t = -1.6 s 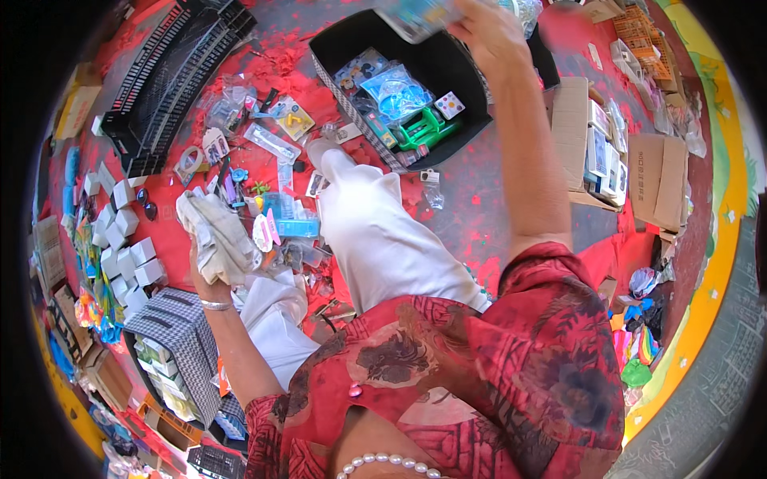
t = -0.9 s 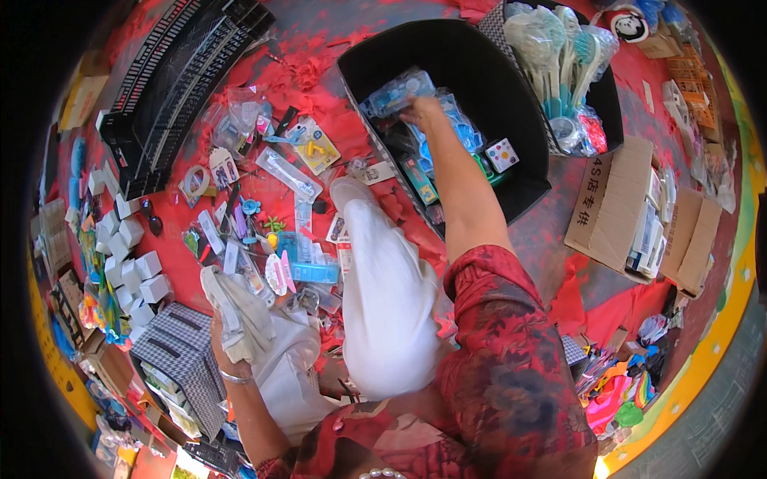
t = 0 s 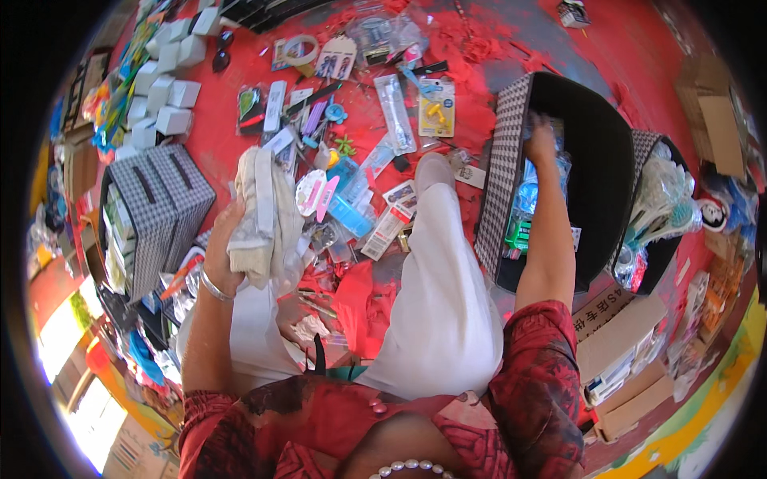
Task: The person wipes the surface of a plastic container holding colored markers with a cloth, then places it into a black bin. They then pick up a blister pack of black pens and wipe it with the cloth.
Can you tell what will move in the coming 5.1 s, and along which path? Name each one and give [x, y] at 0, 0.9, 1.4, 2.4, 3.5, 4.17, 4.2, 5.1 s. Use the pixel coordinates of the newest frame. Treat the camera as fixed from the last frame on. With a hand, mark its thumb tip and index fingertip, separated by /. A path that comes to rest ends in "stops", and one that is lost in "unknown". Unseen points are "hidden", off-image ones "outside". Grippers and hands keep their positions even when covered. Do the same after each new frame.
beige wiping cloth: [264, 216] [333, 136] [373, 93] [385, 72] [368, 75] [373, 122] [379, 137] [396, 152]
clear plastic marker case with blue label: [383, 38] [383, 38] [383, 38] [381, 39] [364, 35] [339, 85] [340, 90] [345, 118]
left hand: [236, 201]/[258, 196] [167, 215]/[187, 182] [172, 228]/[186, 208] [211, 203]/[224, 192] [226, 183]/[239, 175] [231, 180]/[244, 175] [231, 181]/[245, 176] [239, 211]/[254, 203]
right hand: [532, 133]/[532, 113] [315, 138]/[325, 111] [351, 77]/[352, 61] [391, 46]/[415, 38] [374, 48]/[388, 43] [358, 105]/[361, 88] [357, 120]/[358, 105] [372, 127]/[380, 119]

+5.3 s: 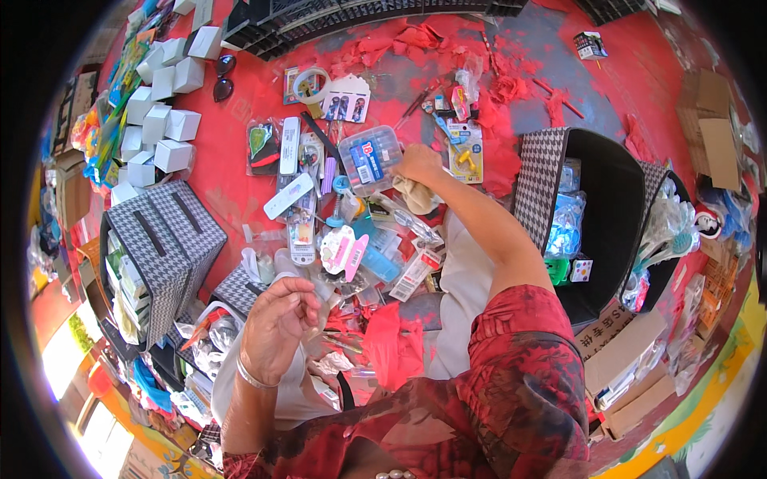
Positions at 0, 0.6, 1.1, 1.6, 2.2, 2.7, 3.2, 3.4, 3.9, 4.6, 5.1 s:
beige wiping cloth: [415, 194] [403, 197] [439, 217] [373, 427] [395, 421] [518, 326] [504, 291] [525, 270] [224, 371] [240, 437] [495, 239]
clear plastic marker case with blue label: [370, 159] [355, 163] [338, 149] [222, 389] [241, 389] [186, 321] [175, 325] [184, 339] [260, 352] [287, 399] [257, 395]
left hand: [294, 297]/[308, 287] [298, 331]/[313, 321] [243, 301]/[244, 265] [224, 418]/[216, 296] [211, 368]/[238, 319] [172, 320]/[180, 272] [158, 326]/[167, 280] [167, 340]/[170, 291] [223, 327]/[252, 292] [276, 382]/[260, 328] [249, 388]/[237, 324]
right hand: [393, 171]/[408, 160] [381, 168]/[388, 153] [405, 164]/[419, 141] [304, 409]/[314, 388] [324, 400]/[337, 374] [586, 287]/[573, 236] [558, 218]/[561, 207] [643, 207]/[643, 204] [270, 383]/[233, 380] [220, 418]/[188, 415] [673, 222]/[652, 162]

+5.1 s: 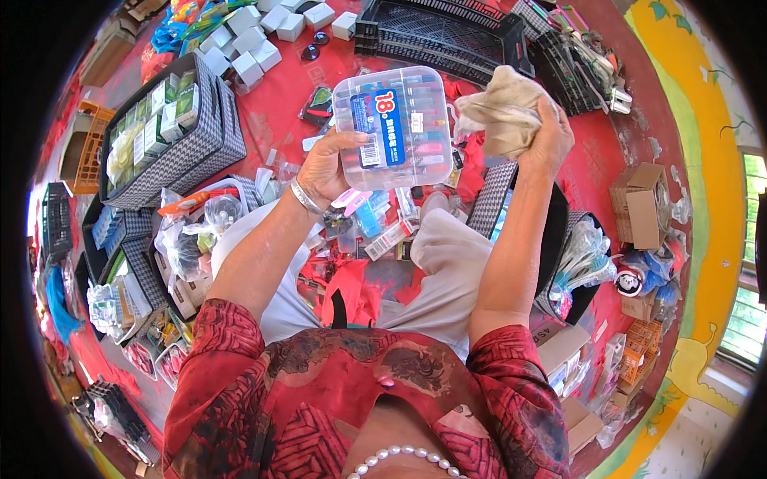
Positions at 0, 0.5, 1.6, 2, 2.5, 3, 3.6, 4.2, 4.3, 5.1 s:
beige wiping cloth: [503, 110] [444, 100] [397, 166] [463, 173] [492, 127] [455, 106] [486, 129] [487, 126] [486, 127] [480, 129]
clear plastic marker case with blue label: [392, 128] [388, 122] [370, 80] [398, 121] [394, 123] [396, 126] [396, 128] stops
left hand: [365, 139]/[376, 113] [360, 115]/[377, 108] [317, 88]/[353, 74] [321, 82]/[367, 97] [354, 97]/[379, 102] [356, 97]/[382, 103] [350, 92]/[385, 97] [364, 97]/[392, 103] unknown
right hand: [542, 97]/[539, 94] [442, 116]/[453, 86] [415, 110]/[412, 105] [457, 127]/[453, 113] [526, 103]/[524, 99] [454, 104]/[468, 90] [511, 100]/[507, 98] [519, 104]/[517, 100] [517, 104]/[514, 99] [510, 104]/[506, 100]

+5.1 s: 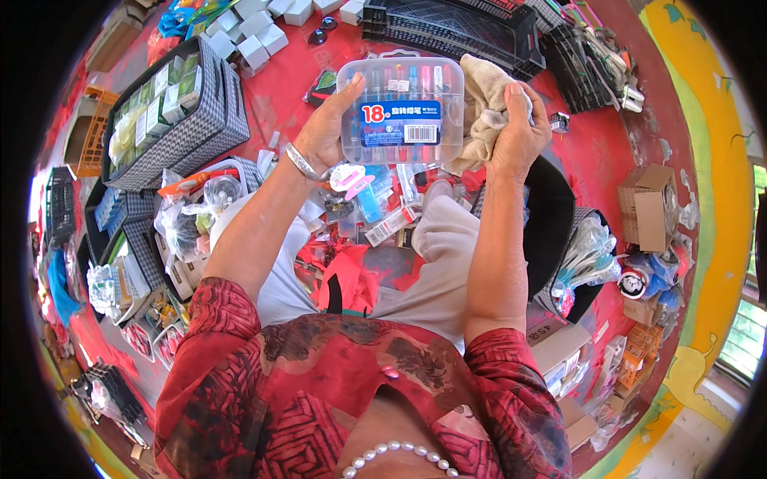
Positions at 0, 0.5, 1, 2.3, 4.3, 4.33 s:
beige wiping cloth: [484, 111] [458, 125] [449, 137] [489, 128] [456, 70] [434, 77]
clear plastic marker case with blue label: [400, 111] [383, 98] [377, 93] [379, 93] [402, 107] [386, 114]
left hand: [360, 77]/[382, 82] [344, 69]/[370, 76] [339, 66]/[362, 70] [344, 74]/[360, 75] [389, 126]/[388, 97] [387, 127]/[388, 98]
right hand: [515, 87]/[512, 83] [457, 109]/[465, 97] [440, 139]/[448, 128] [504, 104]/[517, 100] [467, 97]/[480, 84] [446, 101]/[456, 86]

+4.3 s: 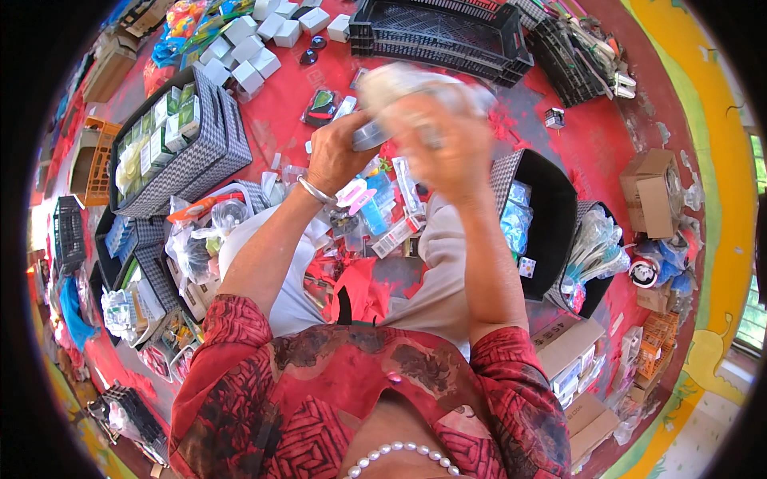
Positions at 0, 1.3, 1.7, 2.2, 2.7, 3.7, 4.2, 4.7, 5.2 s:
beige wiping cloth: [413, 91] [424, 181] [440, 166] [464, 182] [401, 111] [372, 100] [361, 124] [368, 90] [405, 103]
clear plastic marker case with blue label: [375, 131] [384, 122] [405, 101] [395, 161] [381, 130] [364, 141] [328, 87] [338, 104] [341, 101]
left hand: [378, 143]/[376, 115] [362, 154]/[389, 126] [335, 98]/[324, 78] [361, 131]/[387, 140] [352, 107]/[387, 114] [318, 102]/[368, 97] [312, 94]/[338, 86] [331, 102]/[349, 96] [322, 108]/[334, 99]
right hand: [428, 113]/[436, 97] [441, 93]/[417, 112] [455, 105]/[442, 102] [436, 118]/[429, 126] [418, 120]/[425, 93] [339, 126]/[345, 94] [384, 157]/[381, 146] [375, 123]/[380, 94] [426, 96]/[428, 77]

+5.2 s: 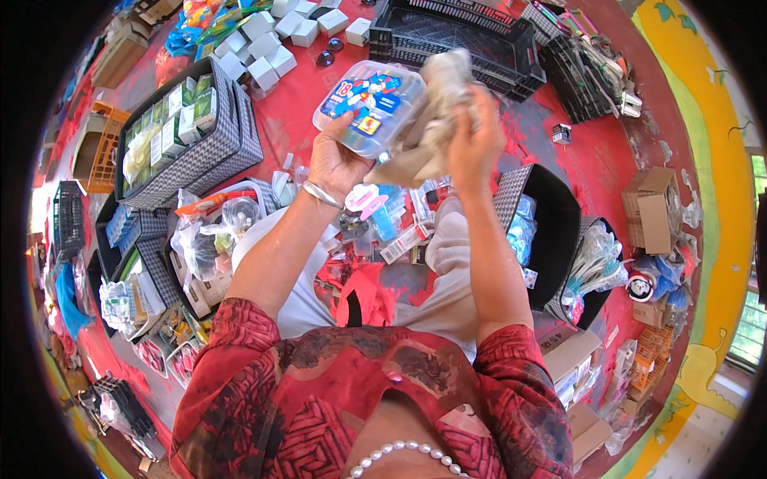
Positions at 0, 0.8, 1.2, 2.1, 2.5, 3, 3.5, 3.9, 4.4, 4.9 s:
beige wiping cloth: [435, 116] [449, 121] [443, 149] [423, 111] [414, 114] [514, 116] [445, 92] [486, 108] [459, 155] [467, 127]
clear plastic marker case with blue label: [369, 108] [374, 98] [373, 93] [395, 111] [391, 111] [424, 110] [421, 133] [413, 122] [386, 106] [394, 118]
left hand: [351, 113]/[361, 104] [345, 101]/[361, 92] [347, 96]/[361, 87] [386, 114]/[401, 108] [382, 117]/[397, 108] [409, 144]/[409, 114] [418, 156]/[410, 129] [401, 142]/[393, 112] [378, 114]/[374, 97] [361, 110]/[378, 103]
right hand: [456, 111]/[459, 93] [484, 114]/[479, 96] [470, 120]/[462, 118] [435, 114]/[439, 88] [428, 120]/[442, 92] [565, 106]/[553, 90] [452, 89]/[458, 83] [494, 88]/[495, 73] [478, 118]/[475, 104] [477, 113]/[477, 96]

